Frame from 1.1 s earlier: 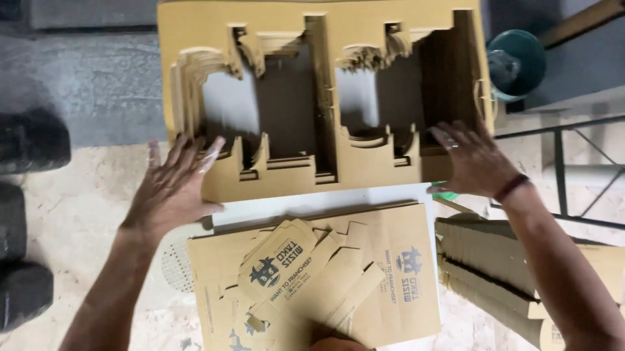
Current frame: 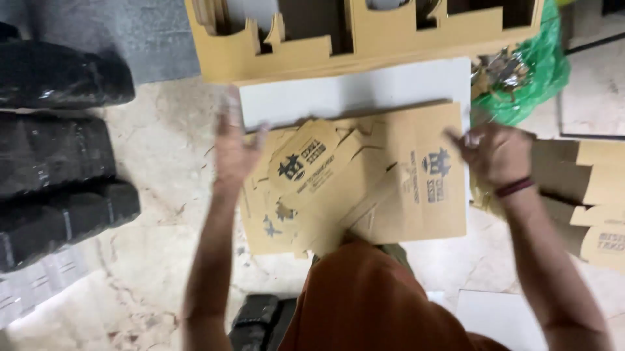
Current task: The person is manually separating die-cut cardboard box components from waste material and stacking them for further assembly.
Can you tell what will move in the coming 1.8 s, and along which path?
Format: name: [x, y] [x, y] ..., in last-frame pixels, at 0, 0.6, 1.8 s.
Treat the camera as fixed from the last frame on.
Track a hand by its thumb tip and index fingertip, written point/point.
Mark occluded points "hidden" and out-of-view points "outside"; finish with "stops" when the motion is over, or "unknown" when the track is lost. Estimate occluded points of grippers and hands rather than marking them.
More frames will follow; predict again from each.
bunch of printed die-cut box blanks: [320, 183] [323, 198] [312, 208]
left hand: [277, 115]/[234, 80] [303, 200]/[277, 170] [297, 166]/[310, 157]
right hand: [445, 130]/[477, 96] [349, 201]/[369, 170] [320, 264]/[327, 260]

